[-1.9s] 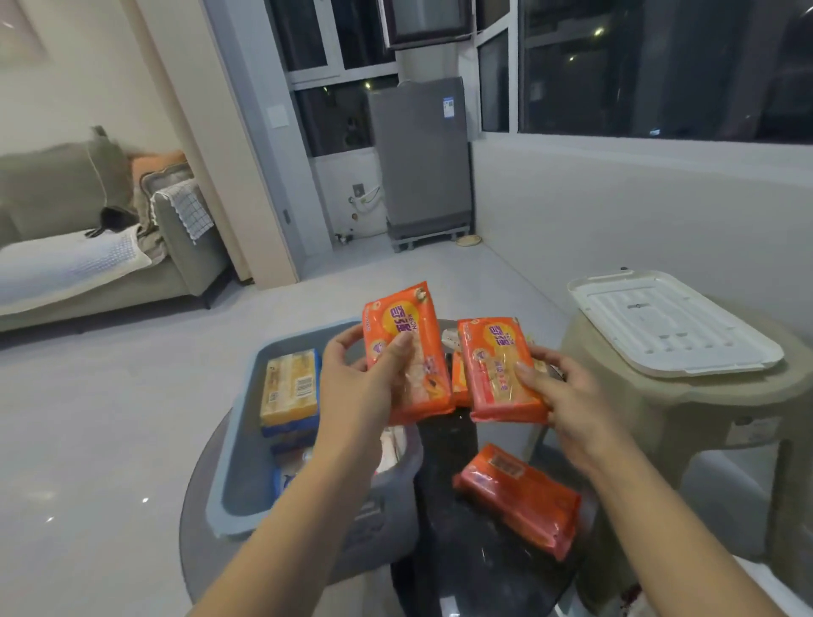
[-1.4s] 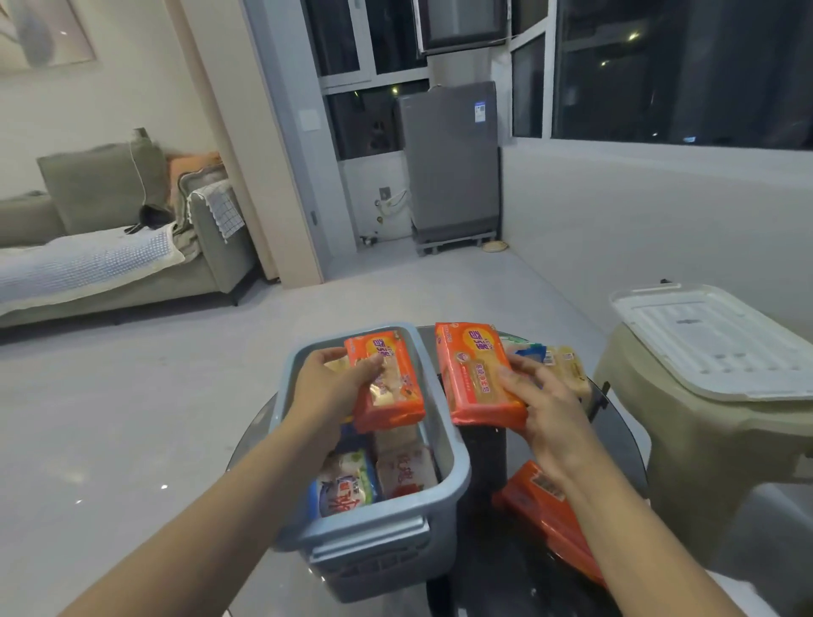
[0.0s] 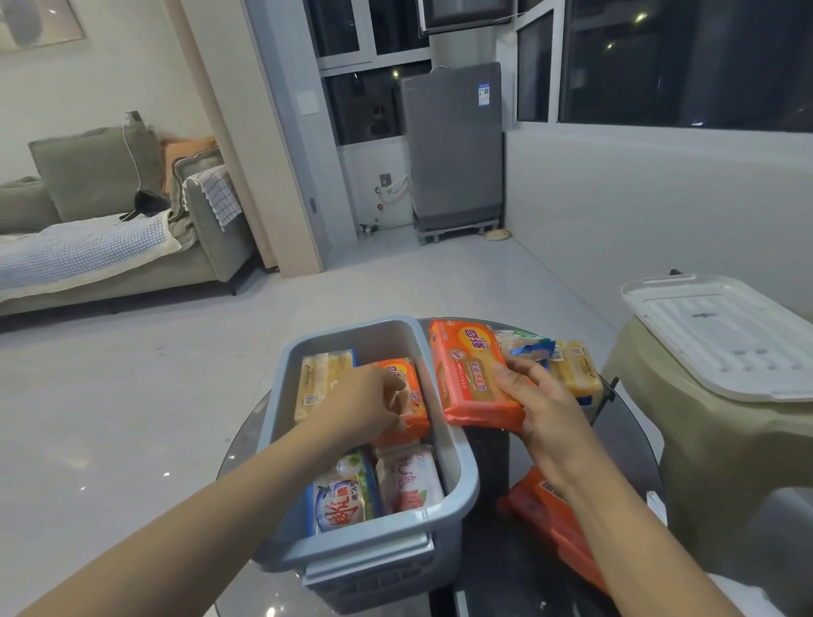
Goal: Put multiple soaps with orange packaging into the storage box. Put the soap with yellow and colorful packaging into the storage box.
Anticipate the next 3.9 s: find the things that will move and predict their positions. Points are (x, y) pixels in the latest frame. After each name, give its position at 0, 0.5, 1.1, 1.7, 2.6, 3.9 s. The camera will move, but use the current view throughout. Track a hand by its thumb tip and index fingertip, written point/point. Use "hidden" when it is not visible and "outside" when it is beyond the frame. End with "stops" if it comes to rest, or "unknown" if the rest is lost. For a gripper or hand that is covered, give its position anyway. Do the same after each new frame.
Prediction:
orange soap bar: (401, 399) (400, 393) (396, 419) stops
orange soap bar: (473, 373) (471, 373) (417, 353) (397, 374) (391, 369) (385, 370)
left hand: (406, 420)/(403, 397) (404, 385)/(407, 366) (409, 358)/(394, 342) (392, 355)/(369, 343) (403, 379)/(377, 352) (515, 336)/(510, 350)
right hand: (494, 370)/(490, 354) (491, 371)/(487, 353) (435, 360)/(437, 330) (427, 388)/(424, 351) (429, 387)/(424, 355) (582, 360)/(590, 356)

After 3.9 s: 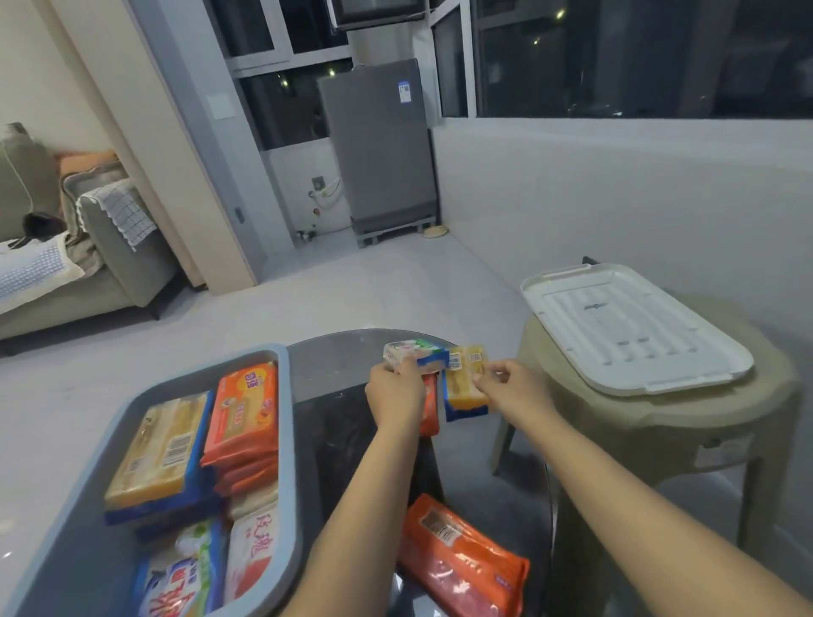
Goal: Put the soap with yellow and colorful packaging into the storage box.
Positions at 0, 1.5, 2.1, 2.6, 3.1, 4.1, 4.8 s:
white, green and blue soap bar: (415, 355) (399, 379) (396, 380) (402, 385) (406, 326) (203, 526) (254, 532)
yellow and blue soap pack: (466, 380) (471, 392) (475, 398) (497, 400) (519, 362) (290, 428) (265, 440)
left hand: (401, 352)/(402, 366) (386, 365)/(394, 390) (412, 392)/(396, 399) (406, 390)/(406, 393) (413, 348)/(373, 331) (147, 566)/(171, 507) (231, 556)/(231, 542)
right hand: (473, 370)/(485, 363) (463, 391)/(489, 390) (460, 396)/(493, 393) (490, 389)/(511, 395) (519, 340)/(517, 353) (308, 389)/(310, 401) (291, 399)/(291, 427)

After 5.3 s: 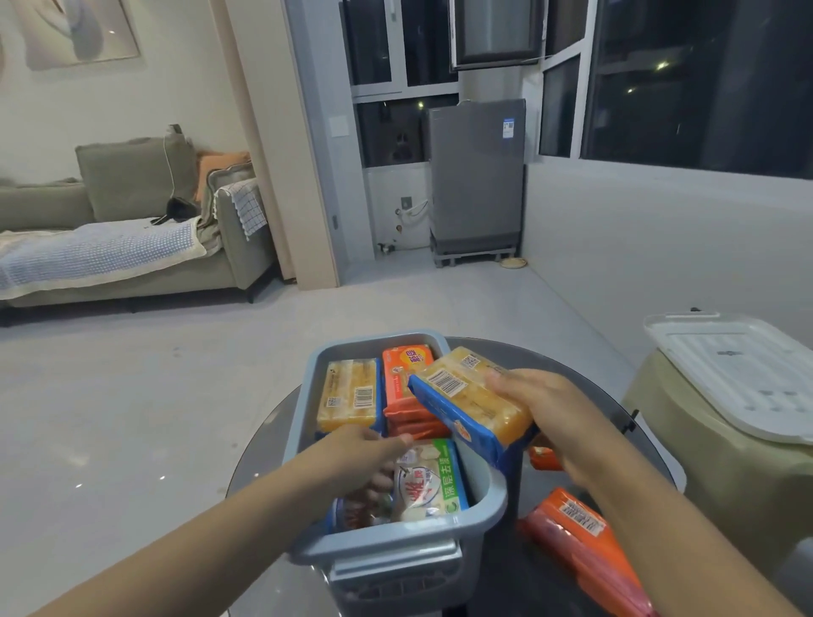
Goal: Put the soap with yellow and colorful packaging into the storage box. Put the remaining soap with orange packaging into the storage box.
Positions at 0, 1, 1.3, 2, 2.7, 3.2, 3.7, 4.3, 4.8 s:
yellow and blue soap pack: (471, 403) (433, 463) (440, 461) stops
orange soap bar: (546, 457) (546, 457) (546, 457) (546, 457) (546, 457) (553, 430) (563, 429) (595, 440) (569, 399)
large orange soap pack with barcode: (587, 547) (587, 547) (587, 547) (587, 547) (587, 547) (599, 542) (648, 535) (703, 490) (646, 439)
left hand: (414, 437)/(403, 460) (416, 449)/(414, 474) (422, 448)/(417, 467) (458, 404)/(466, 400) (559, 448)/(550, 436) (558, 428)/(538, 445) (583, 434)/(526, 426) (591, 434)/(561, 429) (568, 386)/(506, 347)
right hand: (482, 367)/(474, 384) (433, 439)/(447, 403) (449, 423)/(454, 374) (529, 427)/(527, 394) (598, 537)/(603, 493) (591, 561)/(616, 518) (643, 531)/(661, 489) (713, 469)/(717, 462) (666, 427)/(657, 413)

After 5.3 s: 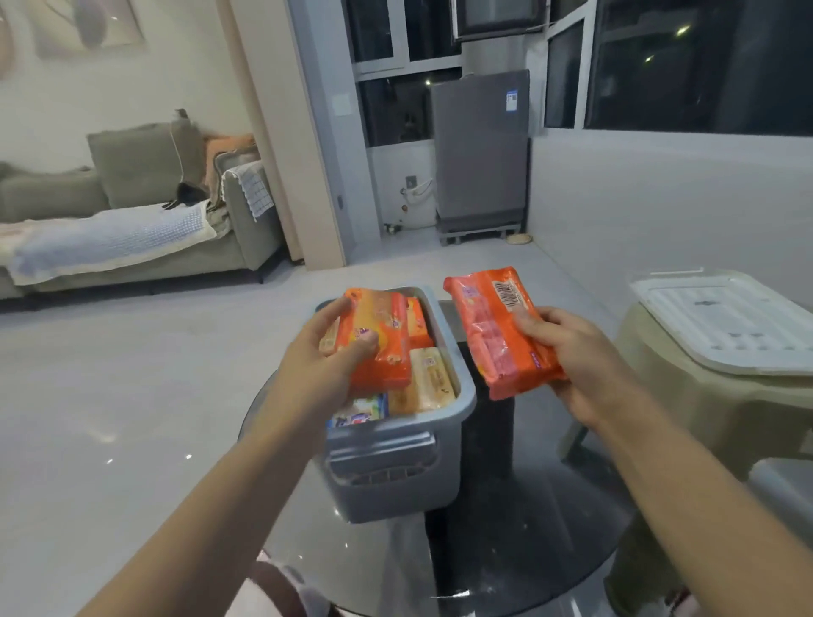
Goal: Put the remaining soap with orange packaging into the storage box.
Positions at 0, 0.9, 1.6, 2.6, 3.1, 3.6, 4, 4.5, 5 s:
orange soap bar: (417, 322) (417, 322) (417, 322) (417, 322) (417, 322) (417, 322) (417, 317) (434, 305) (425, 300)
yellow and blue soap pack: (422, 383) (422, 383) (422, 383) (422, 383) (422, 383) (422, 383) (471, 359) (511, 334) (506, 320)
orange soap bar: (375, 338) (363, 400) (363, 403) hidden hidden hidden hidden hidden hidden
large orange soap pack with barcode: (503, 331) (441, 334) (438, 340) (341, 385) (344, 389) (346, 391) (424, 385) (476, 361) (482, 346)
blue-gray storage box: (387, 413) (387, 413) (387, 413) (387, 413) (382, 405) (382, 404) (426, 393) (457, 378) (449, 366)
left hand: (378, 330)/(358, 292) (368, 376)/(358, 371) (362, 371)/(345, 391) (318, 354)/(318, 350) (324, 383)/(296, 342) (320, 368)/(329, 366) (389, 376)/(373, 355) (432, 348)/(413, 354) (390, 329)/(387, 337)
right hand: (510, 309)/(508, 307) (445, 310)/(451, 304) (437, 311)/(451, 301) (341, 361)/(351, 371) (345, 384)/(371, 385) (376, 357)/(386, 366) (497, 345)/(517, 312) (512, 359)/(578, 323) (528, 339)/(557, 304)

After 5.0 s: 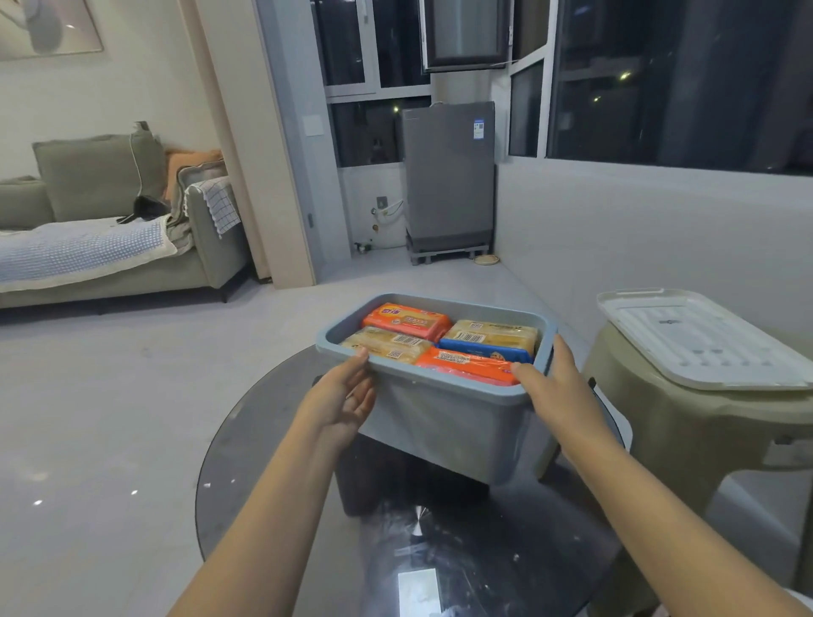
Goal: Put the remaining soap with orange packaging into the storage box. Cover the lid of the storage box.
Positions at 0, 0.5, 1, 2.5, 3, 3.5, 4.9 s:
orange soap bar: (406, 319) (367, 327) (351, 331) (351, 331) (351, 331) (351, 331) hidden
yellow and blue soap pack: (490, 340) (456, 324) (445, 323) (445, 323) (445, 323) hidden hidden
large orange soap pack with barcode: (467, 366) (459, 349) (443, 348) (443, 348) (443, 348) (443, 348) hidden
blue-gray storage box: (436, 388) (414, 381) (410, 380) (411, 394) stops
white box lid with handle: (701, 338) (701, 338) (701, 338) (714, 324) (587, 276) (456, 254) (405, 316)
left hand: (372, 350)/(368, 358) (373, 361)/(362, 365) (371, 358)/(362, 366) (648, 351)/(649, 353) (594, 252)/(544, 219) (437, 236)/(399, 175) (298, 316)/(306, 324)
right hand: (513, 359)/(540, 323) (499, 329)/(505, 308) (500, 318)/(495, 303) (704, 342)/(708, 349) (683, 277)/(682, 291) (619, 200)/(580, 211) (500, 295)/(513, 268)

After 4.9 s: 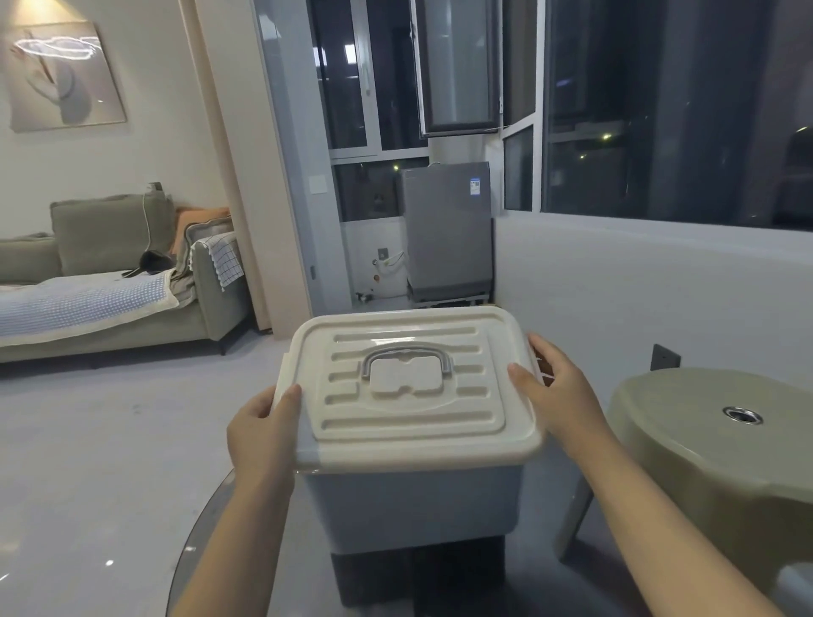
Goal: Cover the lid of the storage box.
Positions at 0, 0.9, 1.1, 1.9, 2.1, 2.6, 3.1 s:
white box lid with handle: (409, 385) (412, 404) (411, 405) (412, 405) (412, 405) (413, 405) (409, 397)
left hand: (294, 388)/(303, 398) (304, 409)/(308, 421) (304, 409)/(313, 417) (307, 411)/(300, 411) (303, 410)/(305, 414) (299, 411)/(298, 420) (300, 404)/(291, 414)
right hand: (511, 363)/(522, 332) (509, 389)/(492, 379) (508, 386)/(500, 365) (505, 386)/(507, 393) (506, 385)/(505, 391) (510, 381)/(506, 383) (503, 373)/(496, 378)

